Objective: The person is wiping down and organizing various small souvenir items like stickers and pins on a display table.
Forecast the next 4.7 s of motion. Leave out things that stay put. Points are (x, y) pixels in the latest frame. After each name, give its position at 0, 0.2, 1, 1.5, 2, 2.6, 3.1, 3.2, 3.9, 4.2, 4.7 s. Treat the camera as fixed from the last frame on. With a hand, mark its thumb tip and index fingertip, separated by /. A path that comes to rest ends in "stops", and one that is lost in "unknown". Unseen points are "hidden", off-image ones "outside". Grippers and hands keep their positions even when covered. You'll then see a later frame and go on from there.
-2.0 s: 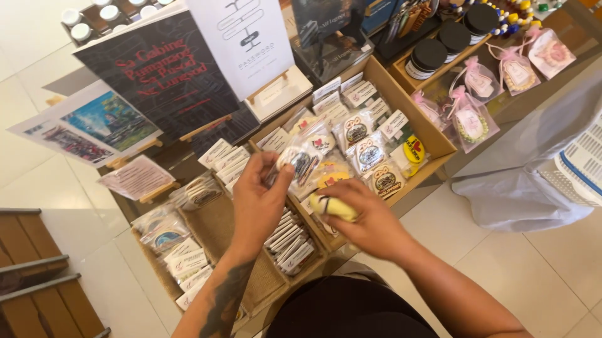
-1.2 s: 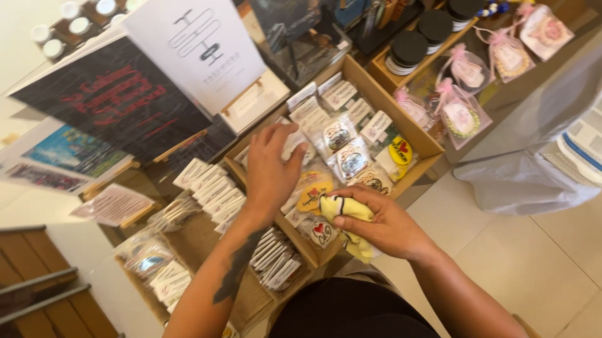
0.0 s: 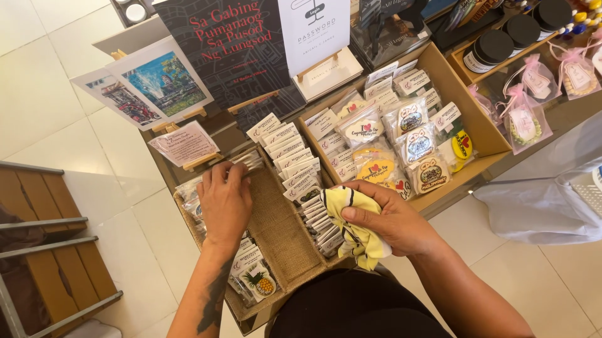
yellow cloth with dark stripes: (356, 223) (355, 222) (354, 213) (359, 189) (415, 189) (421, 183) (369, 206) (363, 209) (362, 214) (366, 212) (360, 191)
bagged cream souvenir magnet: (246, 164) (248, 166) (264, 180) (348, 162) (410, 109) stops
bagged cream souvenir magnet: hidden hidden hidden hidden hidden hidden (244, 158) (244, 160) (245, 164) (235, 163) (342, 166)
left hand: (246, 179)/(244, 169) (245, 180)/(244, 173) (249, 172)/(242, 168) (339, 162)/(336, 146) (403, 99)/(402, 92) (372, 106)/(371, 91) (235, 169)/(234, 160) (233, 170)/(233, 160) (242, 174)/(236, 166) (229, 168)/(224, 162) (336, 171)/(333, 170)
right hand: (346, 211)/(335, 192) (344, 211)/(331, 194) (342, 209)/(336, 185) (351, 205)/(351, 174) (403, 194)/(399, 171) (412, 180)/(402, 160) (362, 197)/(349, 177) (356, 202)/(345, 181) (355, 205)/(345, 186) (358, 203)/(346, 186) (351, 203)/(352, 173)

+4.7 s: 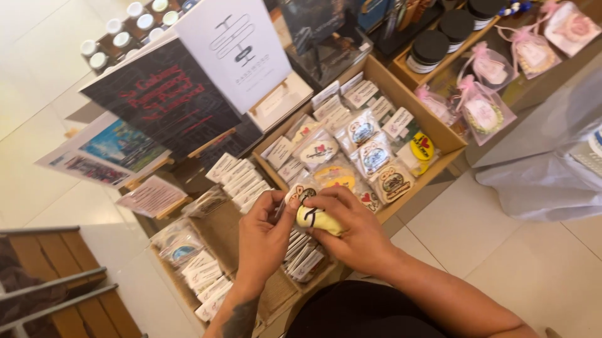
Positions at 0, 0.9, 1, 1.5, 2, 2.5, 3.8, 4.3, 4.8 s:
yellow cloth with dark stripes: (320, 220) (421, 172) (419, 174) (357, 206) (339, 230) (333, 229) (417, 183) (409, 181) (333, 221)
bagged cream souvenir magnet: (302, 196) (366, 130) stops
bagged cream souvenir magnet: hidden hidden hidden (208, 201) (214, 200) (202, 206) (380, 155) stops
bagged cream souvenir magnet: hidden hidden hidden hidden hidden hidden (218, 193) (218, 193) (207, 200)
left hand: (296, 203)/(296, 201) (354, 131)/(349, 122) (346, 136)/(341, 124) (203, 210)/(198, 200) (210, 212)/(203, 201) (194, 209)/(190, 205) (374, 154)/(369, 148) (356, 158)/(352, 143) (213, 205)/(203, 192)
right hand: (313, 232)/(308, 204) (411, 162)/(408, 146) (409, 164)/(407, 147) (350, 191)/(342, 175) (329, 218)/(326, 196) (322, 218)/(319, 197) (418, 161)/(414, 149) (405, 164)/(400, 150) (322, 210)/(315, 193)

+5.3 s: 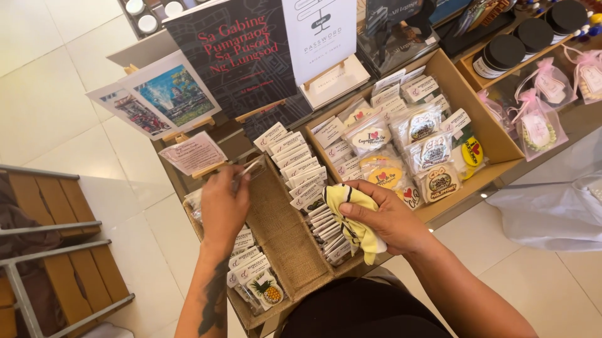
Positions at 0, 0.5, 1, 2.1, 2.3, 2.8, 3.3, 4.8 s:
yellow cloth with dark stripes: (355, 218) (330, 206) (374, 205) (428, 186) (411, 193) (320, 245) (429, 188) (427, 158)
bagged cream souvenir magnet: (249, 170) (313, 180) (351, 153) (431, 149) (431, 149) (431, 149) hidden (398, 151)
left hand: (245, 175)/(241, 172) (304, 191)/(299, 188) (338, 156)/(333, 154) (405, 130)/(397, 114) (398, 175)/(393, 152) (320, 238)/(310, 203) (365, 166)/(363, 150) (394, 158)/(389, 137)
right hand: (345, 207)/(336, 190) (321, 217)/(319, 191) (363, 216)/(361, 189) (422, 174)/(419, 156) (422, 172)/(409, 158) (323, 217)/(306, 199) (451, 166)/(429, 153) (418, 169)/(427, 144)

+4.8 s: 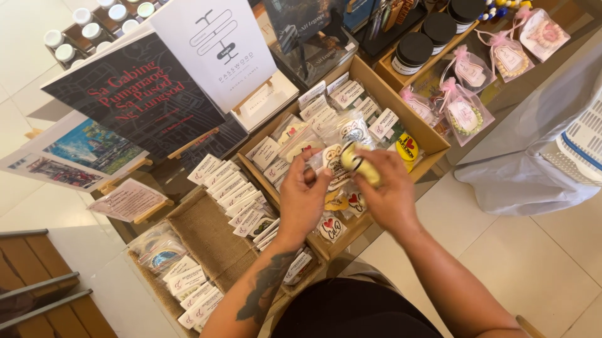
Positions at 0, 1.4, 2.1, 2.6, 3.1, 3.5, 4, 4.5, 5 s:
yellow cloth with dark stripes: (361, 166) (339, 230) (327, 228) (288, 239) (315, 229) (391, 194) (389, 190) (368, 183) (317, 213)
bagged cream souvenir magnet: (365, 163) (365, 163) (365, 163) (365, 163) (365, 163) (365, 163) (364, 159) (340, 158) (261, 187)
bagged cream souvenir magnet: (334, 162) (213, 202) (201, 205) (200, 206) (191, 205) stops
left hand: (330, 171)/(323, 150) (207, 214)/(195, 190) (187, 211)/(186, 203) (186, 211)/(183, 202) (248, 206)/(245, 193) (343, 170)/(346, 154) (354, 161)/(350, 153) (333, 158)/(334, 154) (244, 190)/(246, 178)
right hand: (355, 177)/(358, 153) (332, 210)/(319, 193) (320, 214)/(311, 194) (276, 222)/(270, 202) (308, 209)/(299, 192) (393, 170)/(390, 155) (391, 166)/(385, 153) (362, 182)/(363, 159) (316, 229)/(307, 202)

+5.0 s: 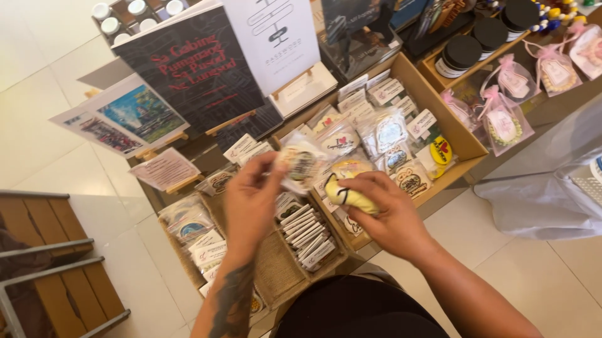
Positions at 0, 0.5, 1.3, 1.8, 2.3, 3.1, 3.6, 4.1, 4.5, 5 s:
yellow cloth with dark stripes: (350, 197) (338, 207) (343, 206) (347, 204) (387, 187) (410, 180) (409, 175) (391, 161) (369, 176) (361, 179)
bagged cream souvenir magnet: (388, 131) (388, 131) (388, 131) (388, 131) (388, 131) (388, 131) (389, 123) (372, 146) (353, 155) (341, 163)
bagged cream souvenir magnet: (300, 164) (224, 187) stops
left hand: (283, 166)/(284, 156) (214, 191)/(212, 184) (221, 185)/(219, 180) (221, 185)/(220, 175) (312, 161)/(311, 147) (384, 133)/(378, 127) (386, 139)/(382, 137) (367, 146)/(365, 135) (345, 155)/(343, 145) (333, 167)/(334, 152)
right hand: (347, 213)/(342, 185) (328, 209)/(328, 183) (333, 208)/(335, 183) (338, 205)/(339, 181) (378, 182)/(379, 162) (403, 166)/(402, 152) (404, 161)/(403, 147) (382, 172)/(386, 148) (361, 187)/(362, 161) (353, 192)/(353, 166)

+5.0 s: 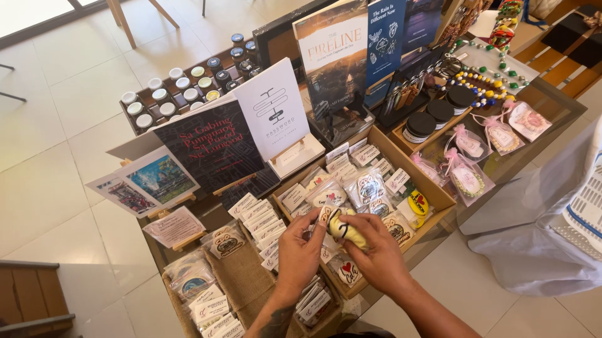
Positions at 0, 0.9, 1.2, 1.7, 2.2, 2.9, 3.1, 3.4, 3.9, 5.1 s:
yellow cloth with dark stripes: (348, 231) (338, 228) (334, 228) (338, 231) (350, 226) (399, 218) (396, 219) (394, 220) (393, 218) (335, 238)
bagged cream souvenir magnet: (370, 188) (370, 188) (370, 188) (370, 188) (370, 188) (370, 188) (370, 188) (370, 181) (371, 185) (231, 241)
bagged cream souvenir magnet: (329, 218) (228, 240) (232, 241) (237, 240) (238, 238) (238, 235) (238, 235) (238, 235) (238, 235) hidden
left hand: (323, 222)/(323, 209) (218, 243)/(216, 233) (224, 248)/(226, 239) (226, 244)/(228, 234) (254, 230)/(249, 218) (357, 187)/(354, 170) (359, 181)/(356, 170) (360, 182)/(359, 172) (361, 191)/(361, 181) (222, 242)/(220, 231)
right hand: (342, 243)/(340, 220) (331, 235)/(330, 212) (327, 237)/(327, 213) (330, 239)/(331, 216) (343, 232)/(349, 201) (397, 207)/(402, 193) (392, 209)/(396, 194) (389, 210)/(392, 195) (388, 208)/(391, 194) (329, 246)/(324, 223)

